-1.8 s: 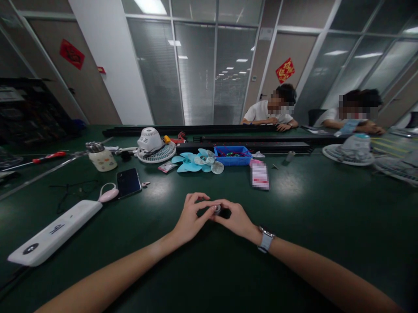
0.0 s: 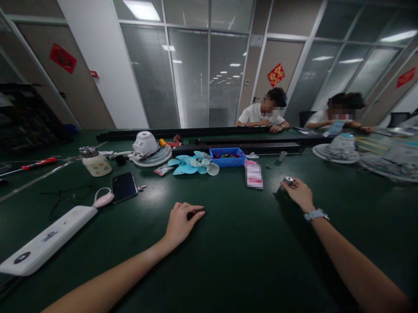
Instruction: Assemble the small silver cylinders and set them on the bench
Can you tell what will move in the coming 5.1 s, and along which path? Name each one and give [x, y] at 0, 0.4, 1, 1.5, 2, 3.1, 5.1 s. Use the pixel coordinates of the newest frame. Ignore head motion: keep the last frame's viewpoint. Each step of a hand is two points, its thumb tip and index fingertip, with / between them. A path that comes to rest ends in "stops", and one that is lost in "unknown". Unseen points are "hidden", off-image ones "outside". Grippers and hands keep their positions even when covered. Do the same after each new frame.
small silver cylinder: [287, 183] [292, 184] [292, 184] [292, 184] [292, 184] [294, 184] [191, 186]
left hand: [160, 212]/[160, 208] [150, 202]/[151, 199] [150, 202]/[151, 200] [151, 203]/[151, 200] stops
right hand: [241, 182]/[246, 180] [187, 209]/[183, 194] [165, 219]/[156, 217] [244, 174]/[242, 168] [249, 177]/[247, 174] [238, 183]/[248, 177] [173, 209]/[170, 201]

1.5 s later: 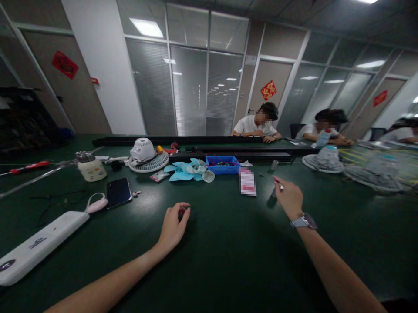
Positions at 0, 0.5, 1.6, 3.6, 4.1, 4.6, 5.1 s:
small silver cylinder: [276, 190] [276, 190] [278, 192] [186, 193] stops
right hand: [234, 182]/[233, 176] [240, 185]/[238, 182] [230, 190]/[239, 185] [167, 215]/[165, 208] unknown

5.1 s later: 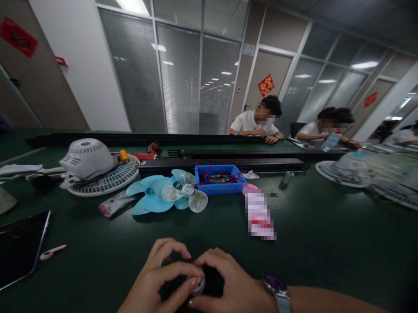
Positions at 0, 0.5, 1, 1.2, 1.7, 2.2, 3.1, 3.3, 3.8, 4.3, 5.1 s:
small silver cylinder: [197, 282] [195, 278] [193, 271] [192, 270] [190, 270] [191, 270] [313, 220] [313, 224] [332, 242] stops
tiny black ring: hidden [194, 265] [185, 269] [186, 270] [187, 269] [187, 269] [187, 269] [187, 269] [187, 269] [251, 207] [300, 208]
left hand: [148, 278]/[157, 273] [140, 267]/[150, 261] [140, 276]/[141, 274] [140, 280]/[140, 279] [141, 288]/[143, 266] [137, 283]/[143, 262] [120, 280]/[122, 266] [116, 282]/[119, 266] [110, 277]/[114, 265] [112, 277]/[117, 264] [117, 278]/[118, 263]
right hand: outside/[149, 277] outside/[148, 277] [149, 311]/[151, 276] [148, 311]/[151, 276] [148, 311]/[151, 275] [149, 311]/[151, 277] [242, 219]/[242, 208] [245, 220]/[245, 212] [137, 312]/[133, 276] [203, 218]/[198, 214] [253, 212]/[249, 208]

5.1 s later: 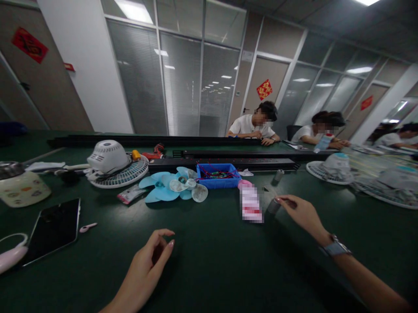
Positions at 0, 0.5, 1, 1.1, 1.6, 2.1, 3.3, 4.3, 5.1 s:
small silver cylinder: [274, 207] [255, 209] [199, 248] [200, 247] [205, 250] [199, 247] [197, 247] [284, 204] [289, 215]
tiny black ring: [277, 198] hidden hidden hidden hidden [187, 234] [187, 247] stops
left hand: [130, 242]/[129, 236] [131, 242]/[132, 236] [142, 255]/[147, 235] [151, 255]/[158, 234] [162, 246]/[164, 244] [138, 240]/[140, 237] [131, 238]/[134, 233] [131, 242]/[132, 236] [112, 244]/[115, 254]
right hand: [237, 201]/[235, 199] [214, 214]/[213, 203] [152, 265]/[153, 244] [154, 262]/[154, 245] [153, 265]/[153, 245] [152, 266]/[153, 246] [154, 264]/[153, 244] [237, 203]/[239, 202] [139, 266]/[137, 247]

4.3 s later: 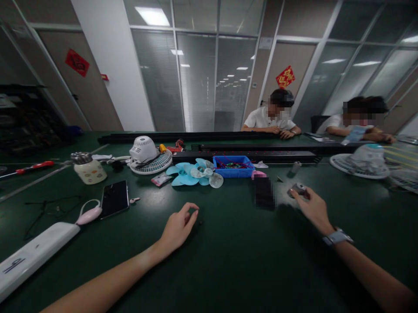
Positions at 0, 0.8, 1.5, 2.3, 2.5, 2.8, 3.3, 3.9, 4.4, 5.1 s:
small silver cylinder: [298, 190] [299, 197] [299, 197] [302, 194] [269, 197] [220, 220] [215, 219] [208, 216] [205, 214] [297, 196]
tiny black ring: [202, 222] [202, 222] [306, 187] hidden hidden hidden hidden [197, 210] [195, 210] [203, 220]
left hand: [154, 212]/[155, 210] [140, 212]/[143, 220] [145, 211]/[146, 220] [146, 212]/[147, 221] [146, 212]/[148, 221] [146, 212]/[151, 219] [171, 224]/[179, 213] [156, 218]/[159, 214] [158, 224]/[159, 217] [141, 204]/[143, 213]
right hand: [250, 189]/[254, 190] [161, 229]/[159, 217] [255, 186]/[254, 186] [245, 193]/[249, 189] [219, 202]/[218, 191] [170, 228]/[168, 214] [169, 231]/[166, 218] [168, 234]/[166, 217] [168, 234]/[166, 217] [245, 198]/[248, 194]

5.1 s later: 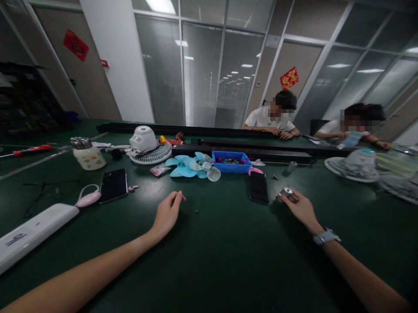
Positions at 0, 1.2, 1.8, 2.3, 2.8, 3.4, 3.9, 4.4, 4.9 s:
small silver cylinder: [285, 194] [288, 199] [288, 199] [288, 199] [286, 193] [210, 212] [211, 213] [209, 214] [214, 208]
tiny black ring: [197, 211] [281, 185] [292, 191] [292, 191] hidden hidden hidden [198, 200] [196, 205]
left hand: [138, 192]/[140, 201] [141, 192]/[137, 205] [141, 193]/[136, 205] [141, 193]/[137, 206] [142, 193]/[138, 206] [161, 215]/[168, 204] [170, 210]/[173, 209] [154, 199]/[156, 199] [154, 208]/[155, 206]
right hand: [238, 193]/[241, 191] [238, 182]/[236, 181] [249, 188]/[246, 187] [247, 188]/[245, 189] [235, 190]/[237, 187] [163, 223]/[163, 210] [164, 222]/[163, 212] [163, 223]/[163, 210] [172, 216]/[173, 203]

